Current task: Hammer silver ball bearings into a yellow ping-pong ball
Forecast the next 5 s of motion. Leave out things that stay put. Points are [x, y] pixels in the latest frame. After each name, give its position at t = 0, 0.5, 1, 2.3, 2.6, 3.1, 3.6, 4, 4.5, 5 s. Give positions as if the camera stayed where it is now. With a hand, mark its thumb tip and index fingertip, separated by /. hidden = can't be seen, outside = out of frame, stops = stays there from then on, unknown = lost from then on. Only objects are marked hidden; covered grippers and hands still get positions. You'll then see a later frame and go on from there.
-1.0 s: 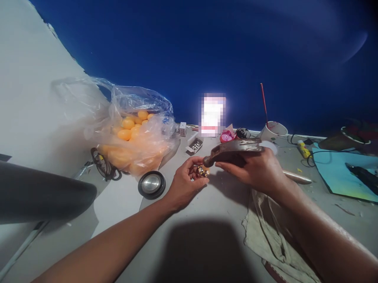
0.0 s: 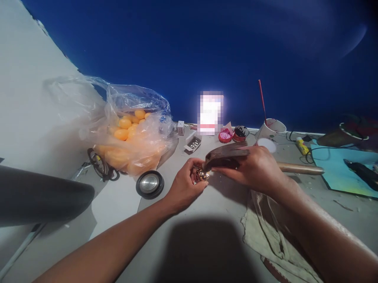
claw hammer with wooden handle: [237, 156] [237, 147] [257, 158] [252, 169] [251, 167] [250, 165] [247, 162] [263, 168] stops
left hand: [204, 182]/[204, 166] [204, 182]/[204, 166] [204, 178]/[201, 164] [208, 175]/[203, 159] [208, 173]/[202, 160] [204, 171]/[202, 162] [200, 169]/[200, 169] [206, 175]/[205, 173] [207, 172]/[204, 172] [207, 171]/[204, 171]
right hand: [215, 166]/[220, 157] [217, 159]/[225, 152] [227, 164]/[227, 161] [231, 173]/[233, 165] [231, 168]/[233, 165] [232, 167]/[233, 163] [228, 158]/[232, 160] [211, 142]/[211, 146] [192, 142]/[190, 144] [195, 135]/[194, 140]

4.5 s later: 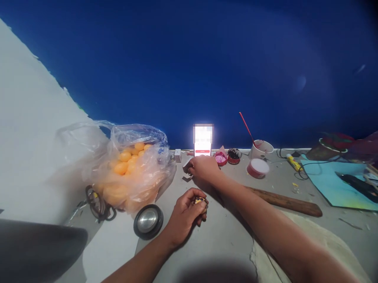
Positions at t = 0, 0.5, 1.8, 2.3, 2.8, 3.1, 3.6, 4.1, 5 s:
yellow ping-pong ball with silver studs: [200, 204] [201, 203] [200, 204] [201, 204] [201, 204] [201, 204] [196, 197] [198, 192] [200, 196]
small silver ball bearing: hidden hidden hidden hidden hidden hidden [188, 156] [211, 194] [207, 196]
left hand: [206, 201]/[204, 201] [206, 200]/[204, 200] [205, 199]/[204, 199] [205, 199]/[204, 199] [205, 199]/[204, 199] [205, 199]/[204, 199] [195, 187]/[199, 188] [198, 195]/[200, 185] [207, 202]/[197, 190]
right hand: [190, 169]/[189, 170] [192, 161]/[192, 166] [191, 162]/[196, 171] [195, 162]/[195, 167] [191, 165]/[190, 168] [192, 165]/[187, 167] [190, 156]/[189, 157] [212, 193]/[211, 193] [207, 198]/[209, 197]

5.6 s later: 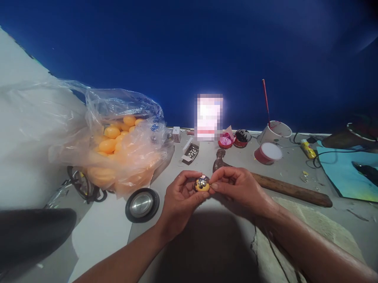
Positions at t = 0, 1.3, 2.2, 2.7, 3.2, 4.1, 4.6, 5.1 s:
claw hammer with wooden handle: [263, 181] [263, 181] [263, 181] [263, 181] [263, 181] [257, 181] [253, 177] [236, 167]
left hand: [210, 192]/[200, 178] [212, 194]/[201, 180] [215, 198]/[203, 182] [214, 196]/[203, 181] [214, 196]/[203, 180] [202, 186]/[200, 176] [207, 189]/[196, 169] [210, 193]/[199, 175]
right hand: [208, 187]/[211, 187] [210, 191]/[211, 189] [212, 193]/[212, 191] [212, 192]/[215, 189] [211, 190]/[214, 188] [226, 170]/[227, 171] [233, 173]/[235, 172] [229, 180]/[228, 174]

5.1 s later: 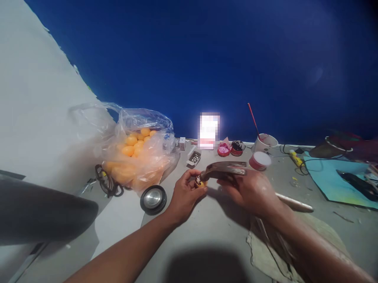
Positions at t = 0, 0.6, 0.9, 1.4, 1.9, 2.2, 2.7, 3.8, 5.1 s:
claw hammer with wooden handle: [233, 171] [240, 167] [241, 165] [236, 168] [241, 169] [239, 172] [248, 173] [236, 179] [245, 174]
left hand: [210, 188]/[201, 175] [212, 191]/[202, 178] [212, 192]/[202, 179] [212, 192]/[205, 179] [209, 192]/[203, 179] [213, 192]/[207, 180] [213, 193]/[206, 181] [213, 195]/[207, 183] [214, 196]/[206, 184]
right hand: [225, 176]/[224, 173] [227, 176]/[228, 174] [227, 175]/[227, 173] [226, 178]/[229, 178] [229, 175]/[230, 170] [227, 177]/[225, 171] [225, 180]/[225, 173] stops

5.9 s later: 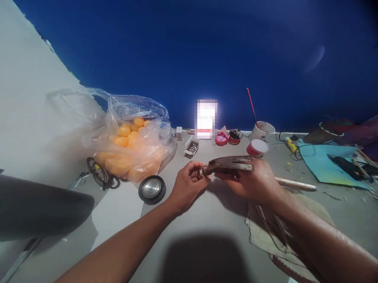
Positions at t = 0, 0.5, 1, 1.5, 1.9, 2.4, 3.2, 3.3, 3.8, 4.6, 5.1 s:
claw hammer with wooden handle: [235, 165] [241, 163] [237, 162] [241, 162] [243, 161] [236, 166] [239, 164] [240, 164] [236, 168] stops

